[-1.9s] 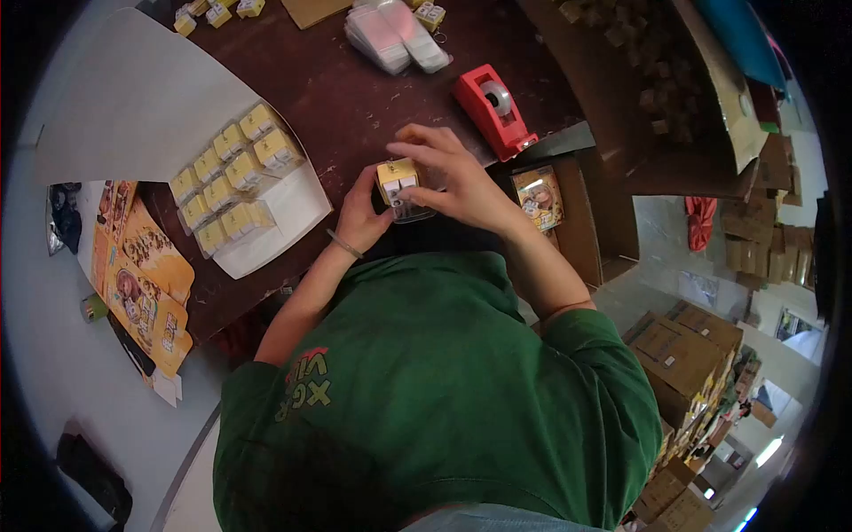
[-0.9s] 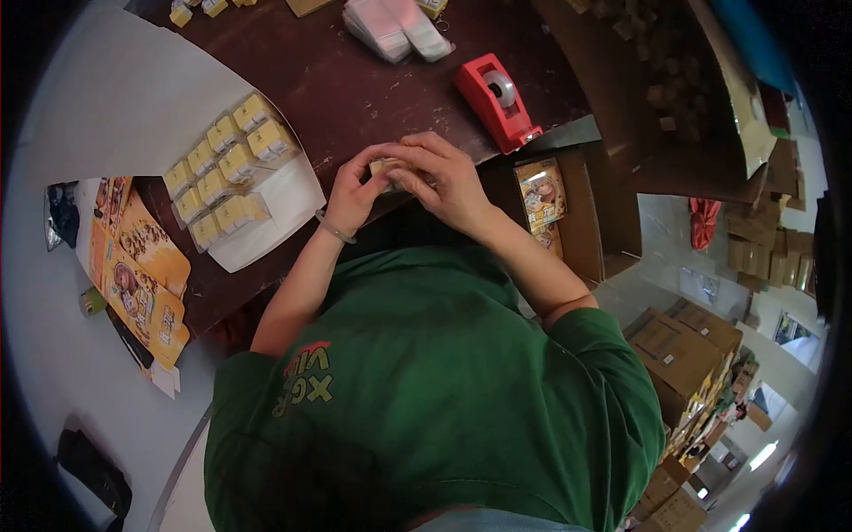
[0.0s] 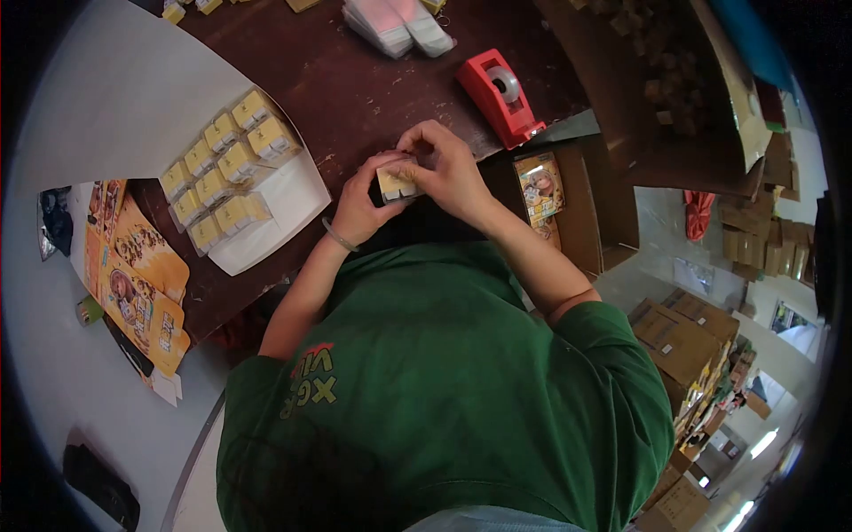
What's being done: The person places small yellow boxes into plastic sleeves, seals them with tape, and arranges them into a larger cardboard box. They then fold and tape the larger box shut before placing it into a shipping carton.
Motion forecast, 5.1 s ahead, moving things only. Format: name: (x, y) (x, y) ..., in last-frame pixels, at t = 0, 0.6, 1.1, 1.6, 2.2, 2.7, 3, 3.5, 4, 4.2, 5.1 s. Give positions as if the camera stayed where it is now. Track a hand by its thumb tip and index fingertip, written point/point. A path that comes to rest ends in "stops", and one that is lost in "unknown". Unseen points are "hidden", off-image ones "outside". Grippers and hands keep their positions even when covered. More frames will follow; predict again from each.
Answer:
clear sleeve packed with yellow boxes: (398, 181) (428, 161) (467, 133) (480, 134) (471, 130) (463, 141) (486, 136) (487, 135) (487, 135) (485, 134) (270, 192)
left hand: (404, 203)/(396, 157) (437, 152)/(420, 98) (489, 147)/(494, 115) (501, 147)/(509, 118) (488, 131)/(494, 112) (467, 130)/(475, 108) (500, 136)/(513, 117) (507, 135)/(512, 116) (503, 135)/(514, 116) (503, 137)/(511, 121) (334, 217)/(364, 212)
right hand: (395, 171)/(403, 155) (437, 184)/(420, 128) (539, 128)/(538, 117) (538, 144)/(533, 148) (491, 149)/(499, 130) (472, 166)/(488, 117) (533, 123)/(534, 120) (532, 142)/(527, 144) (512, 159)/(512, 157) (502, 149)/(511, 154) (289, 201)/(260, 160)

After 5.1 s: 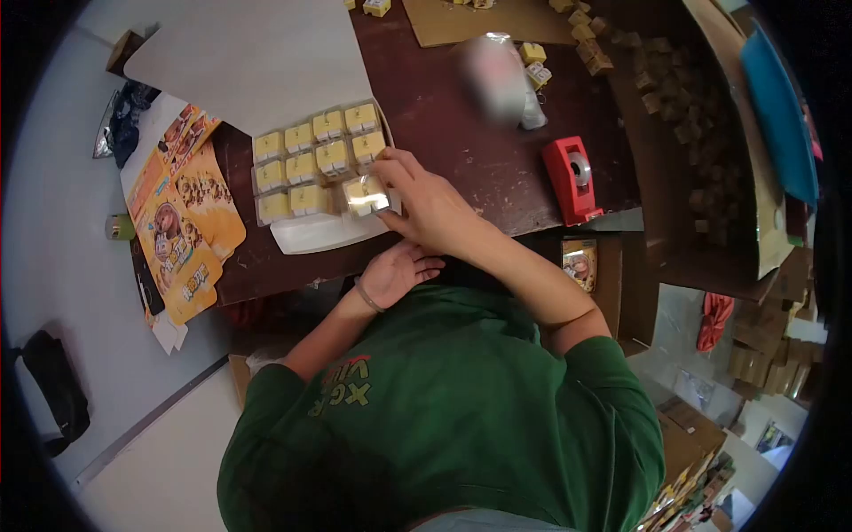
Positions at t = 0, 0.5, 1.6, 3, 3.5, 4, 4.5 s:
clear sleeve packed with yellow boxes: (365, 196) (344, 194) stops
clear plastic sleeve: hidden hidden (464, 187) (465, 279) (459, 269) (484, 249) (507, 229)
left hand: (408, 238)/(435, 243) (414, 234)/(437, 234) (460, 209)/(478, 161) (460, 246)/(479, 244) (446, 249)/(469, 241) (487, 268)/(479, 212) (513, 268)/(497, 184)
right hand: (386, 208)/(377, 164) (401, 157)/(400, 123) (488, 186)/(502, 160) (479, 264)/(479, 256) (471, 258)/(465, 240) (491, 261)/(491, 243) (521, 245)/(527, 224)

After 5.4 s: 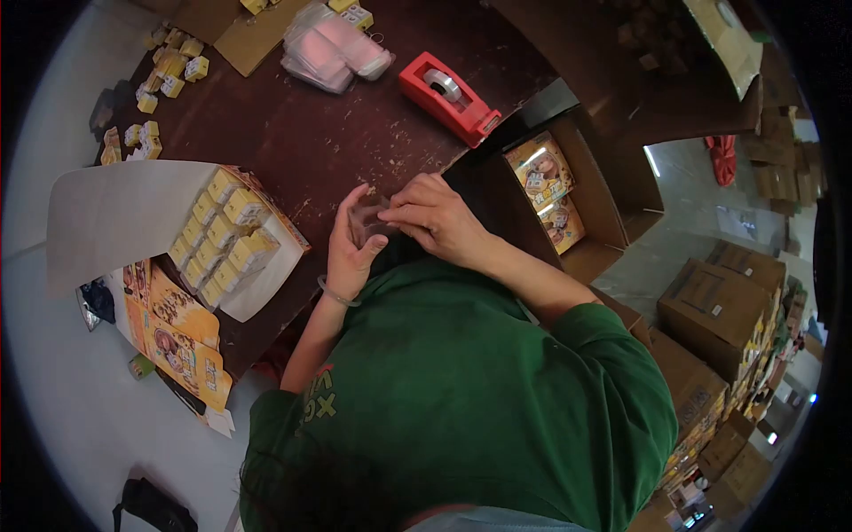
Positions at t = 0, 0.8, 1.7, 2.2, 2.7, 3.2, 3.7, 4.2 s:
clear plastic sleeve: (373, 219) (379, 179) (401, 251) (372, 264) (342, 196) (328, 198) (334, 209) (336, 211)
small yellow printed box: hidden hidden (385, 143) (367, 180) (413, 161) (346, 190) (354, 197) (353, 200)
left hand: (387, 236)/(364, 181) (331, 176)/(350, 165) (348, 156)/(413, 163) (322, 180)/(387, 190) (291, 179)/(324, 162) (273, 196)/(285, 166) (284, 206)/(295, 180) (297, 217)/(296, 188)
right hand: (396, 226)/(387, 214) (485, 42)/(488, 7) (409, 138)/(380, 132) (382, 186)/(362, 158) (433, 170)/(402, 114) (364, 212)/(357, 162) (380, 217)/(358, 194) (379, 214)/(368, 196)

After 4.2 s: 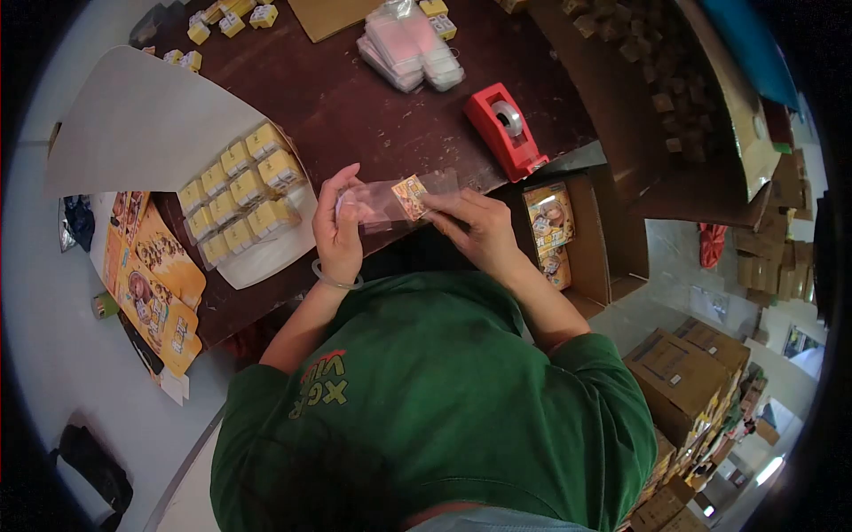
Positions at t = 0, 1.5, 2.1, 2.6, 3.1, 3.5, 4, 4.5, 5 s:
clear plastic sleeve: (391, 203) (393, 227) (397, 157) (404, 156) (392, 198) (385, 203) (390, 200) (395, 200) (387, 197)
small yellow printed box: (411, 198) (388, 227) (398, 155) (402, 156) (389, 198) (383, 205) (387, 202) hidden hidden
yellow and white keychain cube: outside outside outside outside (399, 126) (407, 165) (412, 135) (393, 197) (386, 192)
left hand: (350, 197)/(355, 168) (356, 201)/(389, 175) (405, 173)/(380, 142) (408, 173)/(386, 138) (397, 217)/(377, 182) (391, 222)/(370, 189) (396, 220)/(376, 186) (401, 217)/(386, 178) (394, 190)/(402, 171)
right hand: (430, 218)/(428, 198) (425, 256)/(404, 238) outside outside (400, 148)/(392, 109) (404, 189)/(395, 135) (411, 156)/(406, 114) (405, 193)/(398, 170) (402, 223)/(386, 207)

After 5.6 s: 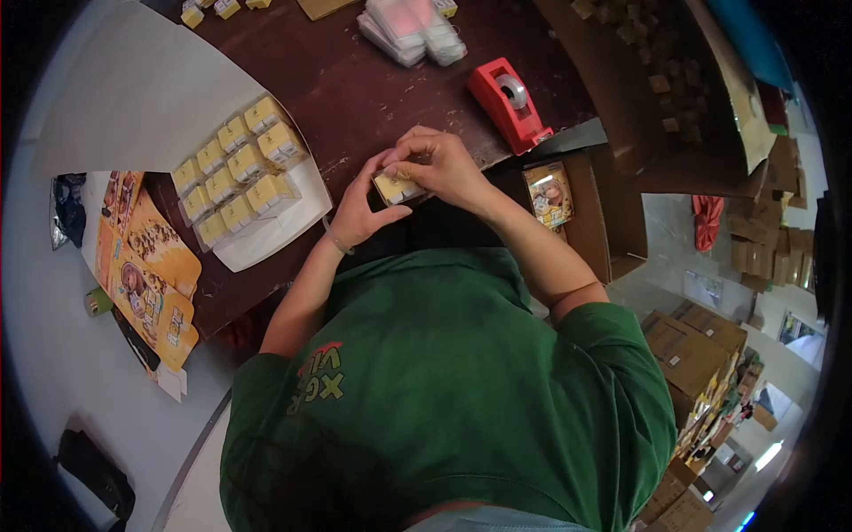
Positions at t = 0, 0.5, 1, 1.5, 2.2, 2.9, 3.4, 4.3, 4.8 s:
clear plastic sleeve: (398, 186) (400, 188) (434, 150) (505, 146) (500, 144) (476, 154) (504, 142) (496, 141) (355, 144)
small yellow printed box: hidden hidden hidden hidden hidden (498, 157) (508, 140) (497, 139) hidden
yellow and white keychain cube: (395, 186) (399, 187) (434, 147) (508, 146) (502, 143) (462, 151) hidden hidden (354, 141)
left hand: (407, 208)/(393, 156) (408, 204)/(399, 156) (445, 154)/(434, 112) (516, 157)/(523, 135) (511, 149)/(519, 125) (447, 116)/(472, 120) (520, 144)/(526, 127) (509, 145)/(513, 123) (351, 191)/(379, 181)
right hand: (391, 173)/(389, 167) (389, 173)/(397, 159) (455, 173)/(439, 133) (540, 129)/(539, 129) (534, 156)/(531, 158) (493, 176)/(498, 148) (540, 128)/(544, 127) (503, 160)/(518, 155) (363, 215)/(346, 183)

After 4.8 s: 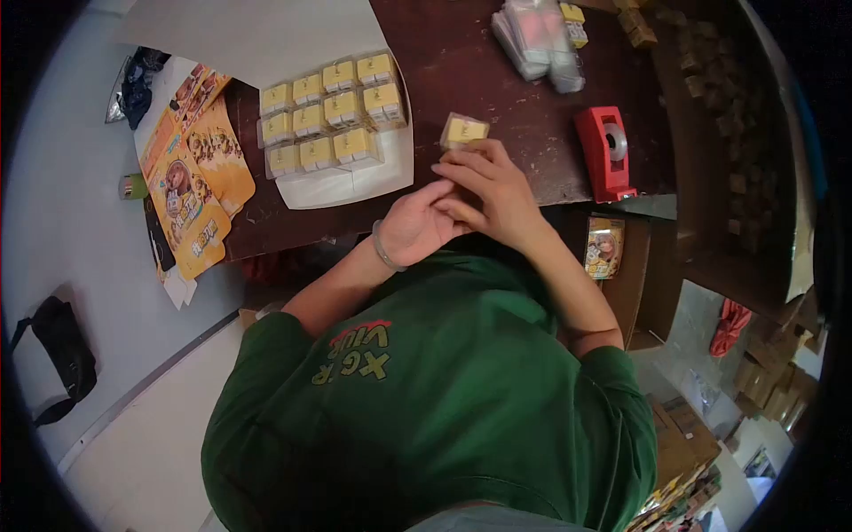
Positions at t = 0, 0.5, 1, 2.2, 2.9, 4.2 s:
clear plastic sleeve: (465, 134) (464, 131) (389, 130) (392, 138) stops
yellow and white keychain cube: (465, 132) (464, 130) (387, 125) (391, 136) stops
clear plastic sleeve: hidden hidden hidden (465, 135) (483, 228) (510, 208)
left hand: (442, 177)/(471, 178) (403, 199)/(430, 191) (380, 201)/(390, 183) (475, 175)/(489, 119) (476, 195)/(506, 202) (500, 221)/(503, 175)
right hand: (447, 204)/(444, 168) (468, 149)/(467, 98) (395, 146)/(382, 102) (504, 137)/(513, 119) (494, 235)/(491, 212) (514, 217)/(516, 196)

